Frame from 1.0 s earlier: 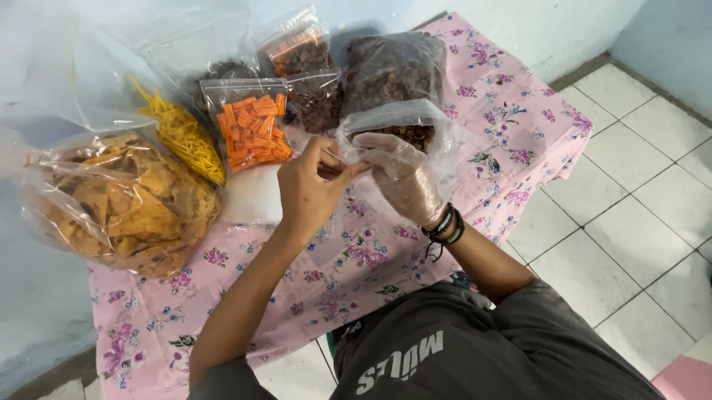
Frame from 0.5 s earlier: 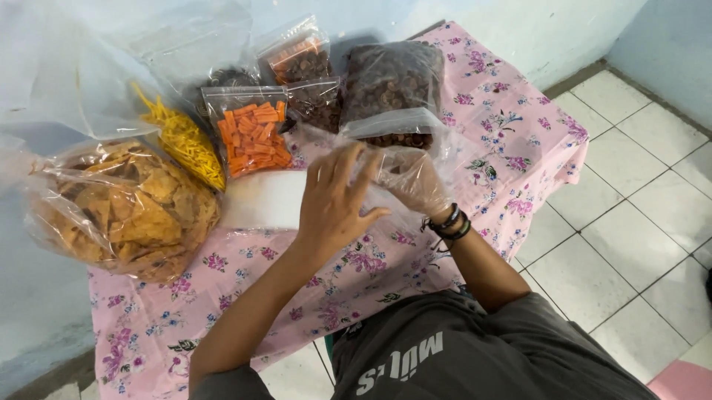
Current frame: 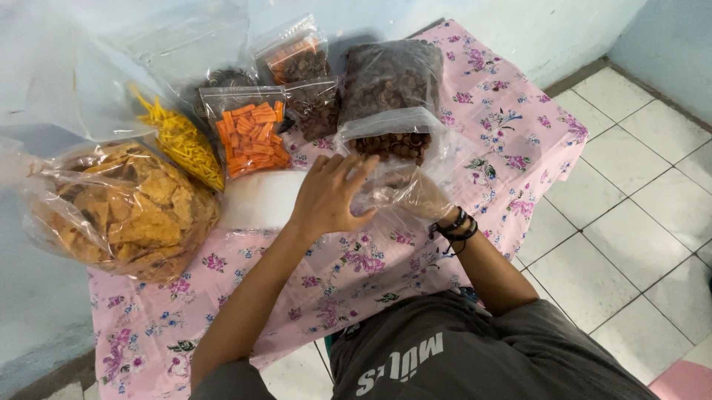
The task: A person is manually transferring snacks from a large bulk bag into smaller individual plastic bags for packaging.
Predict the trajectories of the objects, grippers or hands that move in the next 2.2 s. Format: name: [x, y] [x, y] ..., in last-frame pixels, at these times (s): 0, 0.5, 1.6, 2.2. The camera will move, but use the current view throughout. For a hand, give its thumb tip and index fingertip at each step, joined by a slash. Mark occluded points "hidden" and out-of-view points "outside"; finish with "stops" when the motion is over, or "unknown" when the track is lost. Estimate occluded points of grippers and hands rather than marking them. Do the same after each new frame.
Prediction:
small clear plastic zip bag: [373, 194] [359, 187] stops
left hand: [372, 210]/[380, 157] [362, 197]/[348, 141] [366, 194]/[354, 146] [368, 194]/[353, 147]
right hand: [378, 165]/[380, 159] [371, 165]/[388, 144] [357, 155]/[352, 139] [365, 161]/[353, 151]

